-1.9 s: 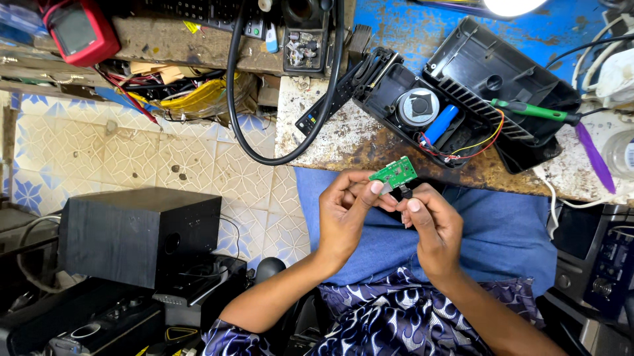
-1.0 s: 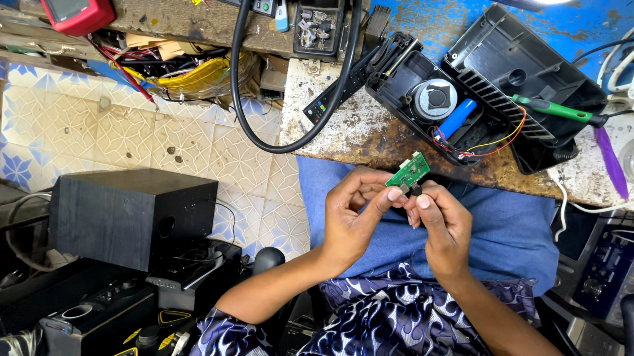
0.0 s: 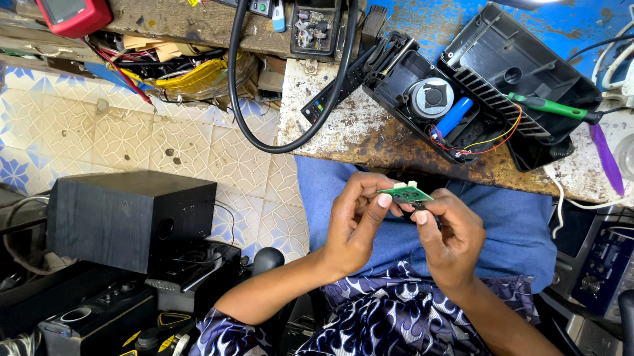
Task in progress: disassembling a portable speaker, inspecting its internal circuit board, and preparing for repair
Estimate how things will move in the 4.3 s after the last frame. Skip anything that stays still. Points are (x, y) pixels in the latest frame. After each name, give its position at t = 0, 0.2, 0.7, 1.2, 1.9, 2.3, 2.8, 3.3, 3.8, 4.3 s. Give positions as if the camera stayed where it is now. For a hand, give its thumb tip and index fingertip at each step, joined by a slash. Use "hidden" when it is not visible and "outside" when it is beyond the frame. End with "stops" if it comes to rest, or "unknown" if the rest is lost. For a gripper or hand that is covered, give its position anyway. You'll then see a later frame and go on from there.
small green circuit board: (405, 194) (404, 194) (406, 196) (402, 203) (400, 205) (400, 204) (406, 211) (408, 210) (410, 207) (406, 192)
small black plug adapter: (418, 206) (417, 208) (417, 209) (414, 217) (412, 220) (411, 219) (418, 221) hidden hidden hidden
left hand: (386, 197)/(393, 185) (386, 199)/(391, 188) (399, 207)/(392, 191) (401, 214)/(385, 203) (395, 217)/(386, 203) (395, 217)/(388, 201) (404, 227)/(391, 205) (399, 229)/(396, 207) (397, 229)/(399, 211) (396, 202)/(399, 196)
right hand: (421, 209)/(413, 219) (419, 215)/(418, 225) (419, 215)/(421, 227) (416, 225)/(415, 225) (408, 231)/(413, 227) (406, 229)/(410, 229) (412, 229)/(411, 234) (421, 227)/(423, 221) (421, 222)/(426, 230) (414, 207)/(417, 210)

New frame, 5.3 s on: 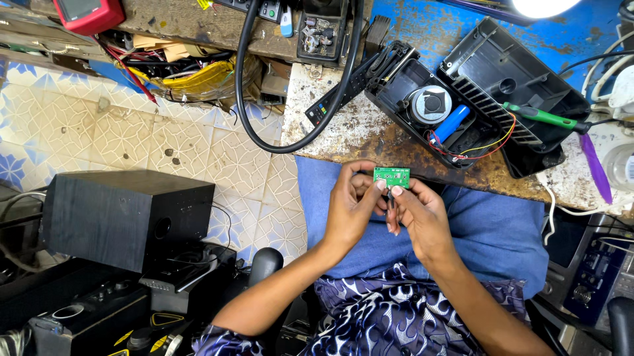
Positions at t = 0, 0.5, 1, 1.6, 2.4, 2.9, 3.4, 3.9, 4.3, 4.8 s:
ribbed grey metal board holder: (377, 33) (377, 33) (377, 33) (377, 33) (368, 29) (376, 147) (398, 155) (398, 147) (407, 150) (407, 150)
left hand: (381, 184)/(374, 167) (394, 191)/(394, 188) (389, 189)/(390, 187) (389, 188)/(389, 186) (388, 187)/(389, 184) (385, 185)/(388, 187) (384, 186)/(389, 188) (390, 187)/(390, 189) (394, 187)/(393, 188) (399, 185)/(398, 187)
right hand: (395, 189)/(389, 189) (395, 186)/(390, 187) (394, 189)/(392, 184) (391, 196)/(385, 189) (369, 44)/(360, 8) (377, 164)/(363, 127) (395, 172)/(388, 142) (398, 167)/(383, 149) (407, 186)/(413, 170) (393, 198)/(385, 210)

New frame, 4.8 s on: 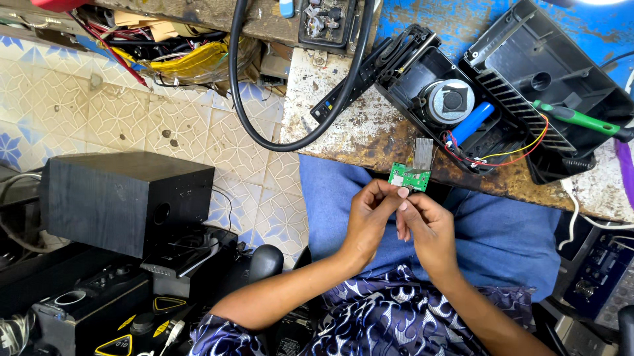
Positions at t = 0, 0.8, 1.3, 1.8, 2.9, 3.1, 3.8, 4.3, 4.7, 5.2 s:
left hand: (411, 191)/(410, 193) (396, 186)/(398, 182) (398, 186)/(399, 181) (409, 194)/(408, 188) (401, 182)/(405, 183) (400, 184)/(403, 183) (396, 181)/(401, 186) (405, 187)/(406, 189) (410, 190)/(412, 198) (408, 187)/(409, 194)
right hand: (403, 202)/(393, 215) (404, 205)/(397, 216) (406, 206)/(399, 217) (409, 203)/(401, 215) (423, 196)/(403, 212) (421, 196)/(403, 210) (413, 191)/(400, 208) (416, 193)/(401, 211) (417, 192)/(402, 212) (432, 195)/(427, 196)

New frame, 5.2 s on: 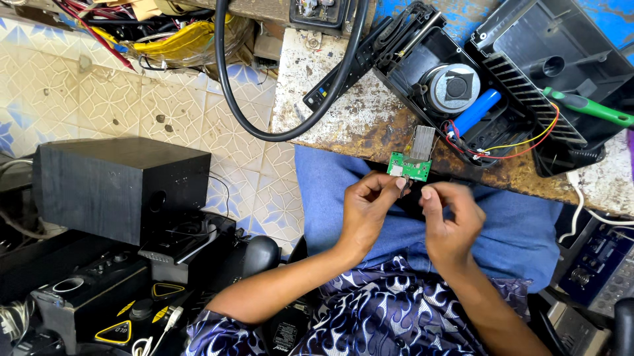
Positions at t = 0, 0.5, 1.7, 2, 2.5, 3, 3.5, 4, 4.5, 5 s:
small green circuit board: (408, 167) (414, 169) (417, 168) (417, 167) (417, 167) (417, 167) (415, 168) (419, 178) (414, 179) (417, 186)
left hand: (404, 180)/(406, 187) (405, 183)/(405, 187) (406, 182)/(406, 190) (408, 184)/(408, 188) (408, 182)/(406, 182) (409, 182)/(407, 186) (407, 180)/(405, 184) (408, 181)/(406, 189) (407, 182)/(404, 192) (413, 189)/(412, 193)
right hand: (429, 188)/(424, 189) (420, 181)/(431, 172) (421, 183)/(426, 180) (420, 181)/(426, 178) (421, 181)/(426, 179) (422, 182)/(428, 178) (436, 189)/(438, 181) outside outside outside

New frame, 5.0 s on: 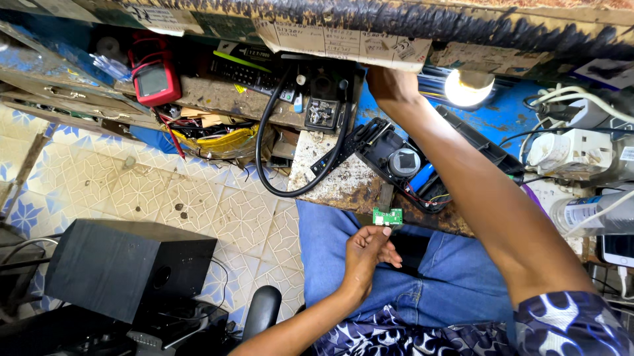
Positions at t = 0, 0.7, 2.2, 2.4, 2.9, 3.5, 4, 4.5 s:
small black plug adapter: hidden hidden hidden hidden hidden (342, 219) (330, 214) (318, 209)
solder wire spool with orange label: hidden (417, 200) (418, 245) (417, 246) (419, 249) (364, 263) (355, 255) (348, 252)
left hand: (388, 230)/(388, 234) (386, 231)/(387, 234) (386, 240)/(382, 235) (384, 237)/(382, 233) (376, 241)/(380, 244) (344, 227)/(351, 233) (332, 221)/(340, 226) (318, 216)/(328, 221)
right hand: (371, 70)/(363, 60) (426, 205)/(424, 200) (430, 252)/(426, 245) (428, 251)/(423, 245) (432, 255)/(427, 248) (385, 266)/(383, 245) (362, 278)/(362, 263) (373, 272)/(375, 277)

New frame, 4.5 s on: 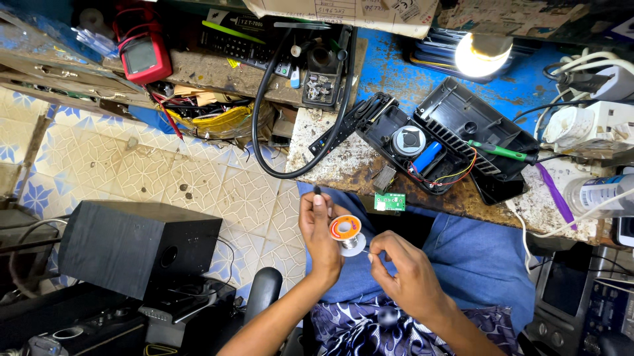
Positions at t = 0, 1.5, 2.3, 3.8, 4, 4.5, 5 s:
small black plug adapter: (317, 190) (299, 173) (360, 142) hidden hidden hidden hidden
solder wire spool with orange label: (348, 234) (315, 221) (354, 175) (350, 170) stops
left hand: (317, 197)/(327, 203) (297, 181)/(306, 188) (357, 144)/(357, 150) (385, 208)/(386, 202) stops
right hand: (374, 255)/(375, 260) (407, 250)/(407, 256) (365, 291)/(377, 300) (392, 184)/(381, 157) (396, 187)/(369, 170) (399, 183)/(375, 184) (401, 188)/(380, 166)

